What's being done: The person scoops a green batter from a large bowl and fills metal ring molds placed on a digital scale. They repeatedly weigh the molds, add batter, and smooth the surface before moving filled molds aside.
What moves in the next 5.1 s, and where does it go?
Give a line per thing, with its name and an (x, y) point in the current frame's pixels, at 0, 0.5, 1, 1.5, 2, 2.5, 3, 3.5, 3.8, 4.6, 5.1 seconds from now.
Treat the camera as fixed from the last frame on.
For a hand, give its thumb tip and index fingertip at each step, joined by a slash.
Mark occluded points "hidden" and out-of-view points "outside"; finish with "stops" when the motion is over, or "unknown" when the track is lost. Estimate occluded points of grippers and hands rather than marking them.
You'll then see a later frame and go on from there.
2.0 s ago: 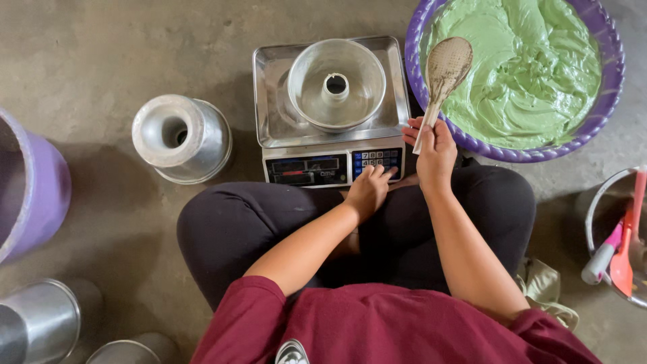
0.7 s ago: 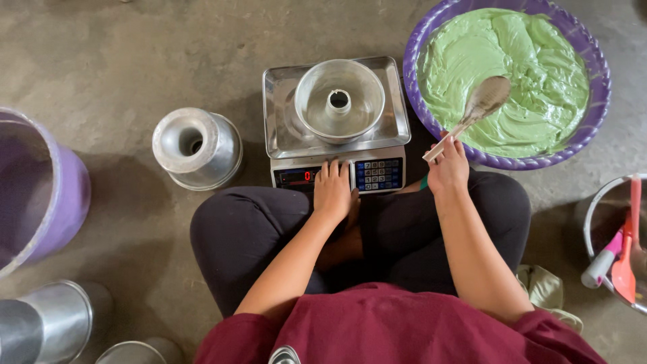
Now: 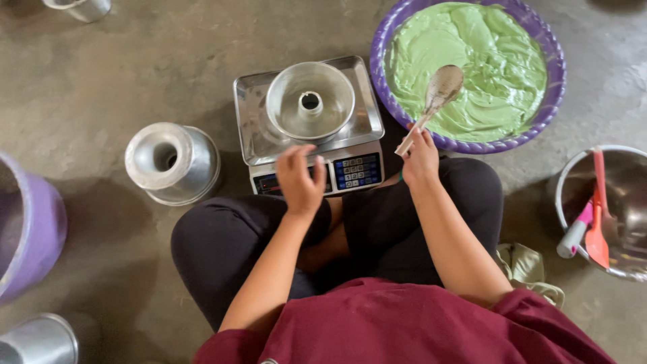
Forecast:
large plastic spoon: (437, 101) (427, 100) (426, 92) (456, 127) (454, 127) (408, 48) (367, 78) (505, 87) (487, 114) (424, 109) (371, 75)
aluminum ring mold: (310, 101) (309, 101) (304, 105) (303, 102) (299, 125) (370, 116) (376, 119) (360, 133) (362, 140) (346, 134) (356, 116)
left hand: (319, 159)/(311, 148) (280, 123)/(273, 128) (281, 138)/(282, 139) (268, 138)/(279, 138) (275, 155)/(273, 150) (338, 135)/(335, 131) (334, 138)/(335, 132) (325, 157)/(335, 156) (327, 166)/(332, 164) (316, 157)/(319, 151) (339, 149)/(328, 139)
right hand: (417, 126)/(410, 123) (412, 127)/(404, 125) (428, 133)/(429, 115) (496, 117)/(489, 118) (467, 135)/(474, 138) (441, 57)/(445, 55) (420, 56)/(409, 62) (519, 121)/(513, 113) (514, 124)/(506, 119) (442, 114)/(442, 119) (408, 72)/(410, 70)

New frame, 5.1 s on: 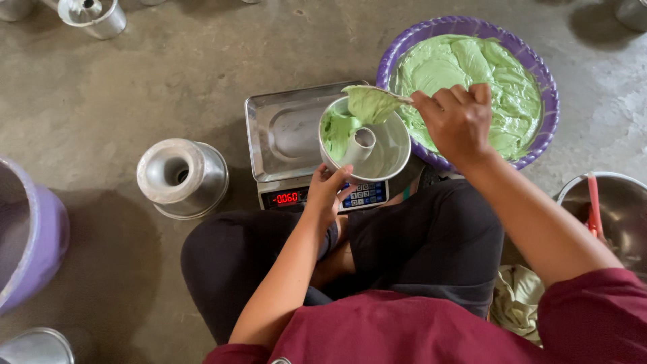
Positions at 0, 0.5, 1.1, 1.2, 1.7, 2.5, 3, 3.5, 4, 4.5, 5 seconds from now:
large plastic spoon: (382, 102) (385, 95) (489, 153) (488, 155) (418, 103) (344, 89) (513, 99) (488, 149) (402, 113) (311, 131) (308, 131)
aluminum ring mold: (364, 139) (364, 145) (347, 149) (344, 151) (343, 142) (320, 123) stops
left hand: (347, 169)/(336, 159) (337, 169)/(336, 170) (325, 183)/(325, 173) (320, 183)/(321, 174) (323, 174)/(325, 171) (312, 151)/(313, 152) (286, 181)/(279, 172) (272, 178)/(268, 168) (284, 165)/(281, 157) (298, 149)/(287, 138) (305, 152)/(292, 139)
right hand: (417, 101)/(419, 99) (418, 109)/(418, 104) (522, 154)/(512, 154) (509, 154)/(507, 155) (436, 127)/(435, 125) (369, 106)/(371, 99) (520, 146)/(524, 130) (509, 172)/(506, 162) (433, 121)/(434, 119) (321, 119)/(327, 120) (309, 115)/(316, 97)

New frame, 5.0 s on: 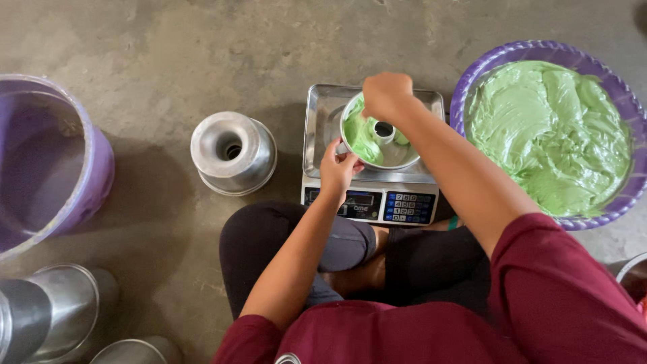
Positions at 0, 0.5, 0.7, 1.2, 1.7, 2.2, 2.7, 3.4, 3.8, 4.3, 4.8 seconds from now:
large plastic spoon: (366, 131) (358, 108) (388, 88) (375, 97) (359, 100) (357, 103) (370, 105) (428, 82) (416, 83) (432, 83) (422, 99)
aluminum ring mold: (383, 130) (387, 137) (380, 135) (371, 136) (371, 134) (368, 134) (370, 132) (321, 66) (278, 59) hidden hidden
aluminum ring mold: (231, 151) (231, 151) (231, 151) (231, 151) (231, 151) (231, 151) (231, 151) (231, 151) (231, 151) (231, 151) (241, 119)
left hand: (358, 153)/(347, 135) (350, 128)/(348, 121) (352, 161)/(346, 155) (344, 161)/(337, 151) (332, 137)/(331, 131) (324, 126)/(326, 125) (331, 132)/(325, 132) (296, 94)/(293, 95) (265, 51)/(264, 55) (340, 119)/(334, 86) (279, 139)/(245, 93)
right hand: (371, 116)/(383, 98) (365, 96)/(367, 81) (402, 70)/(421, 55) (386, 79)/(399, 73) (368, 88)/(375, 83) (369, 95)/(372, 96) (389, 103)/(390, 97) (462, 111)/(463, 100) (437, 117)/(439, 104) (451, 120)/(446, 117) (427, 135)/(427, 135)

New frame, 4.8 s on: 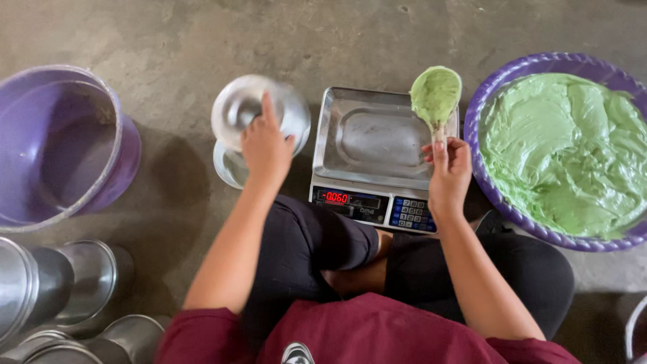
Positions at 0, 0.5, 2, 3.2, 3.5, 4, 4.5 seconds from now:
large plastic spoon: (437, 106) (515, 128) (500, 123) (560, 202) (527, 196) (494, 126) (471, 128)
aluminum ring mold: (258, 116) (392, 134) (462, 164) (395, 147) (396, 149) (444, 151) (450, 151)
left hand: (293, 138)/(263, 92) (343, 147)/(353, 146) (413, 164)/(411, 166) (349, 168)/(356, 168) (358, 172)/(358, 166) (408, 170)/(406, 170) (409, 172)/(404, 171)
right hand: (439, 142)/(440, 142) (519, 171)/(523, 163) (559, 123)/(557, 130) (581, 207)/(587, 205) (545, 208)/(550, 212) (539, 140)/(545, 141) (504, 138)/(510, 132)

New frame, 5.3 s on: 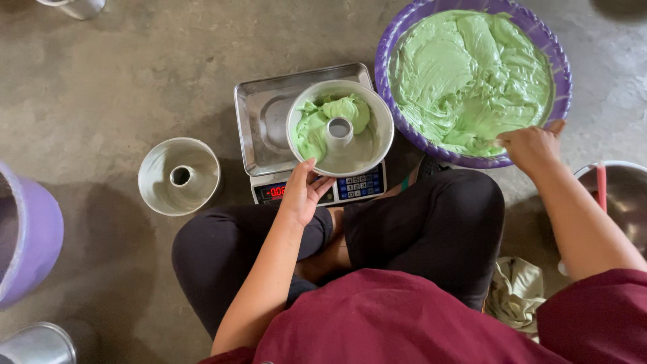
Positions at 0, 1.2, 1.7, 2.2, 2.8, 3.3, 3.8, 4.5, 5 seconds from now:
large plastic spoon: (480, 143) (351, 80) (492, 120) (495, 131) (431, 108) (324, 116) (302, 120) (322, 67) (309, 72)
aluminum ring mold: (340, 128) (315, 111) (315, 112) (315, 112) (315, 112) (315, 112) (316, 112) (312, 110) (301, 109)
left hand: (311, 163)/(316, 159) (313, 137)/(314, 139) (275, 164)/(269, 157) (251, 160)/(245, 152) (265, 160)/(259, 152) (276, 143)/(274, 134) (292, 135)/(284, 122) (305, 147)/(298, 144) (284, 137)/(282, 136)
right hand: (501, 137)/(499, 135) (372, 99)/(364, 102) (527, 142)/(523, 125) (522, 155)/(519, 146) (451, 116)/(452, 110) (354, 120)/(354, 121) (313, 106)/(315, 107) (327, 48)/(340, 25) (315, 57)/(325, 48)

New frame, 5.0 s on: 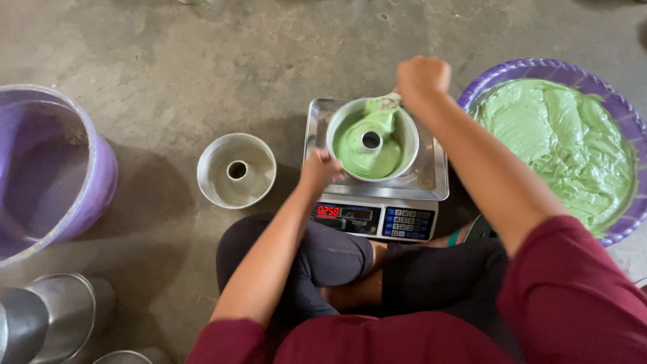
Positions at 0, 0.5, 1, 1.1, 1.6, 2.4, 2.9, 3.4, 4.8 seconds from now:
large plastic spoon: (384, 104) (370, 110) (374, 116) (384, 121) (388, 125) (379, 63) (415, 81) (384, 85) (572, 177)
aluminum ring mold: (372, 140) (367, 141) (370, 144) (368, 144) (369, 142) (260, 62) (417, 56) hidden hidden
aluminum ring mold: (237, 171) (237, 171) (237, 171) (237, 171) (237, 171) (237, 171) (237, 171) (237, 171) (402, 169)
left hand: (344, 160)/(341, 157) (331, 150)/(325, 149) (333, 144)/(327, 146) (339, 166)/(337, 171) (338, 163)/(341, 167) (239, 81)/(246, 81) (379, 69)/(353, 54) (312, 106)/(303, 92) (363, 177)/(365, 179)
right hand: (394, 92)/(407, 86) (387, 102)/(398, 101) (393, 110)/(392, 109) (408, 119)/(409, 118) (413, 128)/(413, 126) (412, 96)/(414, 85) (444, 110)/(445, 98) (399, 120)/(404, 117) (590, 202)/(590, 186)

